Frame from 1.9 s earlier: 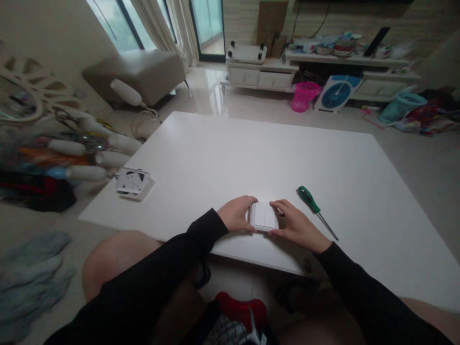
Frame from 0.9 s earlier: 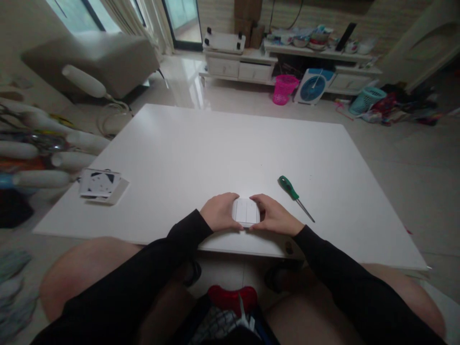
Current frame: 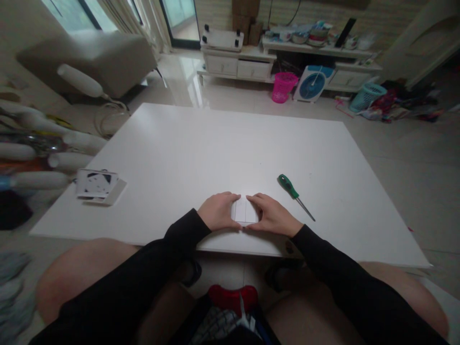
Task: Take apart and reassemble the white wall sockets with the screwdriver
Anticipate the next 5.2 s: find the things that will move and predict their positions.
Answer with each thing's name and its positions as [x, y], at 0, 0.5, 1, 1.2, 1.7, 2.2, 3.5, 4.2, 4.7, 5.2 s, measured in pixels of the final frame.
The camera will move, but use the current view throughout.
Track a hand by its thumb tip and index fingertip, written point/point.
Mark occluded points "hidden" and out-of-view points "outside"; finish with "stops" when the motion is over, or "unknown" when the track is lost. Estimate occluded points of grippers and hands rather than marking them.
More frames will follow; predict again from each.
white double rocker switch: [244, 211] [244, 208] [245, 208] [245, 209] [243, 207] [243, 208] [340, 164] [351, 175] [358, 183] [358, 183]
left hand: [242, 230]/[241, 199] [243, 227]/[240, 195] [230, 224]/[239, 191] [229, 219]/[238, 195] [218, 209]/[225, 202] [216, 209]/[223, 198] [217, 215]/[226, 204] [222, 206]/[225, 193] unknown
right hand: [246, 229]/[243, 199] [244, 226]/[243, 194] [253, 220]/[251, 189] [258, 226]/[253, 195] [254, 215]/[251, 196] [247, 220]/[246, 195] [333, 167]/[353, 161] [333, 167]/[349, 155] [308, 176]/[312, 160] [306, 179]/[307, 165]

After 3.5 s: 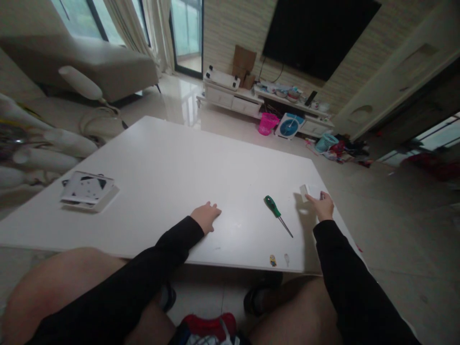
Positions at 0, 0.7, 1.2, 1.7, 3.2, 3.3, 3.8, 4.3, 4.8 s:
white double rocker switch: [310, 192] [318, 201] [323, 207] stops
black-edged white socket module: [88, 187] [88, 187] [88, 187] [101, 184] [245, 214] [246, 211] [238, 205] [215, 196] [214, 199]
white socket cover frame: [86, 190] [86, 190] [86, 190] [101, 187] [248, 215] [249, 213] [241, 204] [221, 196] [225, 200]
open square socket back box: [93, 201] [93, 201] [93, 201] [104, 198] [241, 222] stops
left hand: [209, 229]/[219, 219] [216, 220]/[219, 208] unknown
right hand: [305, 194]/[319, 190] [306, 193]/[316, 185] [288, 199]/[291, 186] [287, 201]/[288, 190] [256, 209]/[252, 212] [257, 207]/[254, 209] [250, 200]/[247, 202] [266, 199]/[265, 200] [276, 209]/[276, 208]

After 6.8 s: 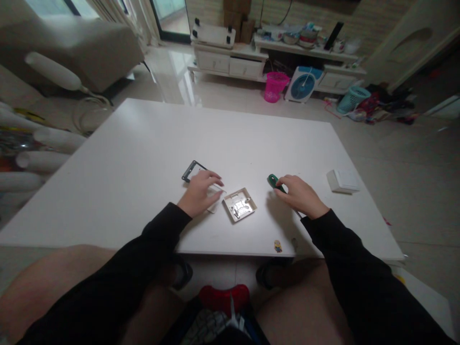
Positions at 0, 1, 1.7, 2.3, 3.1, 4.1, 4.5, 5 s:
black-edged white socket module: [194, 172] [194, 172] [194, 172] [194, 172] [194, 172] [201, 177] [217, 208] [212, 188]
open square socket back box: [239, 205] [239, 209] [237, 212] [236, 212] [232, 213] stops
left hand: [221, 191]/[223, 188] [227, 210]/[231, 215] [227, 212]/[230, 216] [230, 214]/[228, 216] [209, 194]/[208, 196] [208, 188]/[204, 177] [217, 213]/[211, 218] [217, 193]/[211, 182]
right hand: [277, 189]/[277, 189] [270, 193]/[271, 192] [269, 195]/[270, 194] [268, 196]/[269, 195] [268, 197]/[269, 195] [266, 198]/[267, 197] [260, 204]/[261, 203] [259, 211]/[260, 210]

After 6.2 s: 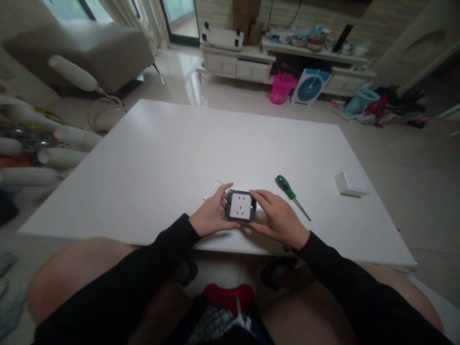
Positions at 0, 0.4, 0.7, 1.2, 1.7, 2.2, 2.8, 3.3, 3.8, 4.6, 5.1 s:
green-handled screwdriver: [291, 195] [291, 195] [291, 195] [291, 195] [291, 195] [291, 195] [291, 195] [291, 195] [289, 190] [266, 196] [245, 204]
small metal screw: hidden hidden hidden hidden hidden hidden hidden [216, 196] [215, 194] [244, 200] [249, 211]
left hand: [241, 226]/[236, 186] [238, 223]/[240, 194] [237, 224]/[243, 196] [239, 224]/[246, 196] [239, 225]/[244, 196] [240, 227]/[244, 197] [245, 227]/[244, 197] [217, 188]/[220, 185] [218, 196]/[217, 195] [244, 208]/[239, 211] [254, 213]/[246, 217]
right hand: [249, 222]/[247, 191] [250, 223]/[248, 198] [249, 223]/[248, 202] [250, 226]/[249, 204] [251, 225]/[250, 204] [250, 225]/[248, 204] [253, 224]/[248, 202] [265, 201]/[264, 187] [285, 194]/[286, 186] [264, 197]/[270, 193] [251, 220]/[248, 220]

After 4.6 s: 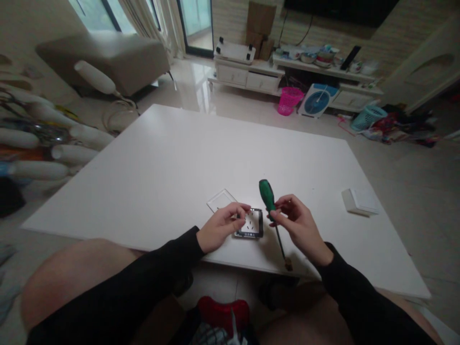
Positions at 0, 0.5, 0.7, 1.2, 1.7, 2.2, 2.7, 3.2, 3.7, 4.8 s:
green-handled screwdriver: [272, 210] [250, 218] [251, 222] [253, 225] [233, 199] [231, 200] [232, 201] [232, 200] [233, 200] [255, 191]
small metal screw: [249, 212] [254, 225] [258, 226] [265, 227] [261, 220] stops
left hand: [249, 221]/[243, 223] [260, 228]/[250, 231] [262, 230]/[253, 233] [259, 227]/[256, 232] [237, 202]/[217, 196] [235, 202]/[222, 180] [235, 202]/[222, 183] [235, 202]/[222, 182] [235, 202]/[223, 182] [260, 196]/[250, 175]
right hand: [270, 211]/[276, 206] [255, 234]/[252, 235] [260, 233]/[258, 221] [269, 229]/[268, 229] [264, 221]/[262, 222] [261, 222]/[259, 224] [261, 222]/[260, 224] [263, 221]/[262, 224] [261, 223]/[262, 226] [262, 225]/[261, 226]

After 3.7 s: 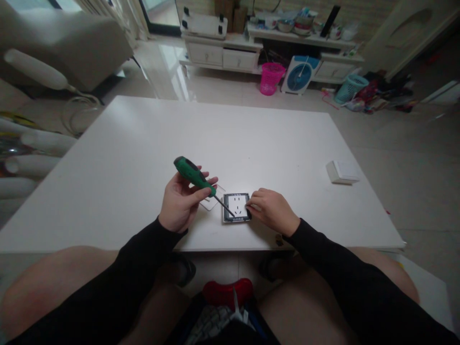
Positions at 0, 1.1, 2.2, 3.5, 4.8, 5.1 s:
green-handled screwdriver: [207, 187] [231, 174] [239, 181] [245, 186] [246, 189] [249, 189]
left hand: [213, 189]/[199, 171] [239, 180]/[227, 159] [249, 190]/[237, 172] [249, 196]/[260, 171] [253, 197]/[256, 174] [258, 197]/[253, 176]
right hand: [248, 207]/[250, 210] [249, 208]/[249, 209] [243, 221]/[241, 189] [240, 224]/[239, 197] stops

